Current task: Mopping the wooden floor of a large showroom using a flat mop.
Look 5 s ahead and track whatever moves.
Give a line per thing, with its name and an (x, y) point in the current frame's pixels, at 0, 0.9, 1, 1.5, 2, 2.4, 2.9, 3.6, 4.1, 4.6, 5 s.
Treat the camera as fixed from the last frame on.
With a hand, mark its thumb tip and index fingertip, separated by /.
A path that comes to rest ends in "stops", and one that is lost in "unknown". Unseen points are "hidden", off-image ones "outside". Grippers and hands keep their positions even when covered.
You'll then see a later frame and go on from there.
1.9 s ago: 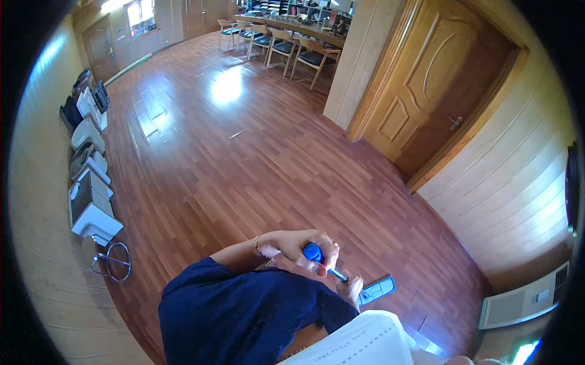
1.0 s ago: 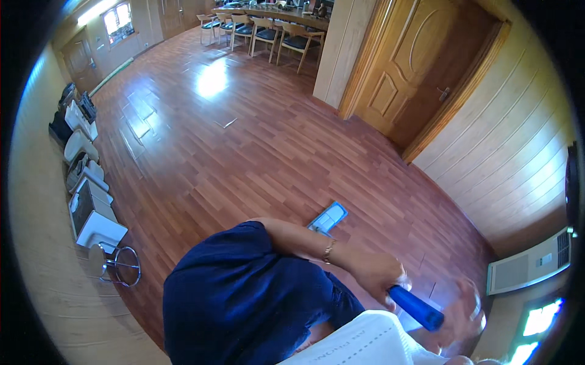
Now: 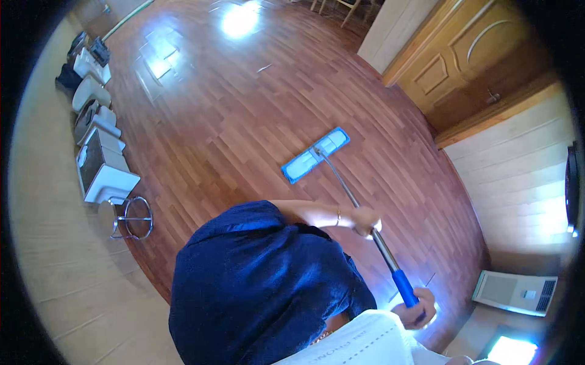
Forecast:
blue flat mop with metal handle: (352, 199) (243, 130) (239, 137) (257, 171) (353, 239) (376, 314) (351, 336) (281, 262) (206, 207) (174, 229) (171, 271)
left hand: (368, 237)/(367, 233) (269, 152)/(260, 153) (266, 157)/(260, 154) (273, 186)/(272, 185) (343, 250)/(340, 248) (354, 319)/(357, 319) (330, 352)/(335, 348) (306, 279)/(304, 275) (241, 212)/(240, 210) (209, 221)/(206, 221) (209, 251)/(204, 253)
right hand: (420, 305)/(422, 300) (284, 198)/(281, 192) (286, 203)/(281, 197) (341, 264)/(340, 258) (364, 362)/(371, 363) outside outside outside (246, 318)/(254, 310) (220, 316)/(221, 314) (237, 348)/(237, 346)

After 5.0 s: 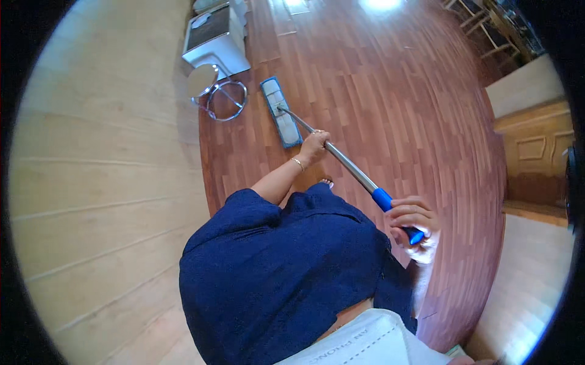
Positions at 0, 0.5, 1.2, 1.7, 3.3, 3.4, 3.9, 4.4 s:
blue flat mop with metal handle: (311, 130) (280, 179) (291, 200) (349, 179) (399, 172) (387, 158) (419, 187) (434, 227)
left hand: (333, 144)/(326, 144) (318, 180)/(308, 181) (300, 184)/(293, 187) (356, 174)/(348, 173) (384, 200)/(380, 196) (375, 182)/(370, 179) (400, 212)/(391, 205) (402, 240)/(405, 234)
right hand: (388, 229)/(394, 224) (390, 274)/(391, 264) (370, 268)/(375, 263) (374, 305)/(390, 300) (403, 333)/(415, 318) (404, 301)/(410, 296) (410, 342)/(419, 340) (394, 291)/(416, 284)

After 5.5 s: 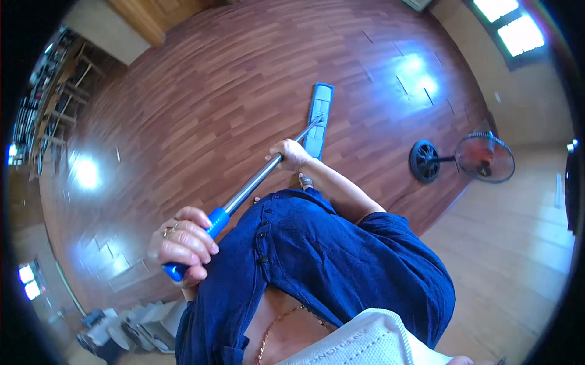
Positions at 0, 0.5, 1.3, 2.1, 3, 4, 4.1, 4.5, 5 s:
blue flat mop with metal handle: (274, 162) (347, 170) (369, 154) (259, 167) (226, 217) (337, 131) (336, 133) (306, 144) (250, 221)
left hand: (208, 279)/(195, 260) (303, 198)/(294, 189) (358, 183)/(344, 171) (290, 281)/(260, 280) (281, 318)/(240, 313) (334, 171)/(329, 170) (333, 175)/(326, 174) (345, 203)/(335, 211) (386, 229)/(362, 234)
right hand: (270, 162)/(278, 160) (340, 165)/(346, 169) (352, 153)/(359, 158) (260, 164)/(265, 158) (227, 205)/(231, 193) (332, 122)/(334, 123) (328, 124)/(330, 124) (288, 142)/(295, 136) (270, 177)/(257, 170)

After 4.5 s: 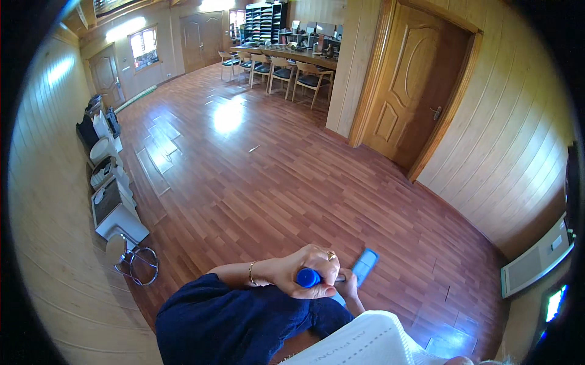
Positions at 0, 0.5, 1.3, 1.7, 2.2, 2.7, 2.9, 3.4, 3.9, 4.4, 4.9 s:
blue flat mop with metal handle: (341, 277) (280, 254) (298, 259) (264, 244) (223, 239) (240, 257) (276, 274) (239, 250) (187, 223) (226, 219) (302, 257)
left hand: (330, 293)/(324, 288) (332, 321)/(322, 304) (331, 280)/(327, 278) (299, 257)/(290, 259) (258, 243)/(251, 248) (288, 269)/(283, 265) (293, 285)/(287, 280) (257, 252)/(246, 257) (211, 238)/(208, 234) (257, 241)/(254, 241) (326, 312)/(329, 303)
right hand: (330, 275)/(337, 278) (306, 266)/(307, 255) (375, 310)/(384, 301) (321, 284)/(330, 277) (274, 264)/(281, 246) (350, 277)/(336, 271) (362, 315)/(362, 299) (273, 279)/(280, 270) (217, 251)/(218, 241) (276, 247)/(277, 237) (362, 358)/(374, 339)

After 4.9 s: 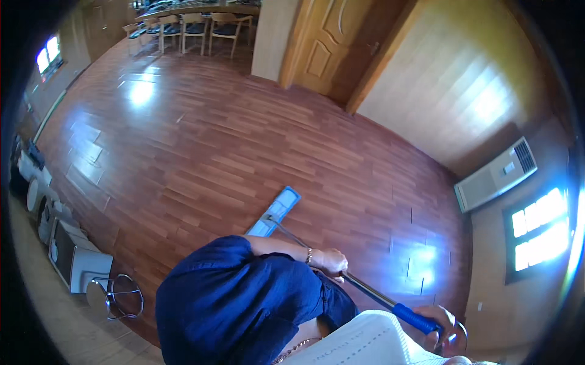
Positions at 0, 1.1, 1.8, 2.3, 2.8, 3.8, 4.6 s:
blue flat mop with metal handle: (306, 247) (221, 210) (158, 257) (210, 250) (308, 214) (231, 158) (161, 186)
left hand: (339, 284)/(336, 274) (259, 220)/(252, 223) (195, 250)/(191, 257) (248, 248)/(241, 253) (321, 242)/(318, 242) (249, 182)/(246, 181) (178, 205)/(178, 207)
right hand: (431, 334)/(423, 312) (300, 265)/(306, 259) (230, 274)/(228, 272) (319, 287)/(309, 274) (404, 306)/(397, 299) (287, 197)/(288, 187) (210, 186)/(213, 181)

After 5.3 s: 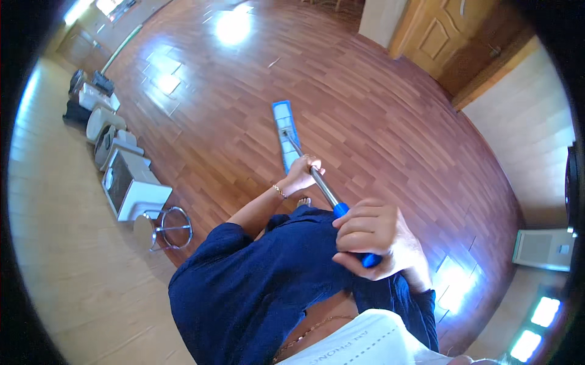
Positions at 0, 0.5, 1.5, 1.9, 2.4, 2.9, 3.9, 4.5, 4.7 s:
blue flat mop with metal handle: (302, 155) (359, 184) (398, 189) (428, 231) (427, 271) (434, 270) (399, 186) (453, 181) (463, 195)
left hand: (322, 172)/(312, 173) (349, 197)/(353, 182) (318, 219)/(327, 204) (417, 234)/(419, 229) (435, 256)/(440, 254) (446, 270)/(452, 266) (424, 278)/(431, 247) (463, 187)/(464, 178) (473, 196)/(477, 191)
right hand: (336, 255)/(346, 247) (315, 283)/(315, 254) (341, 188)/(346, 188) (406, 225)/(409, 226) (409, 258)/(407, 267) (412, 255)/(412, 264) (359, 184)/(363, 182) (427, 182)/(431, 186) (445, 198)/(446, 200)

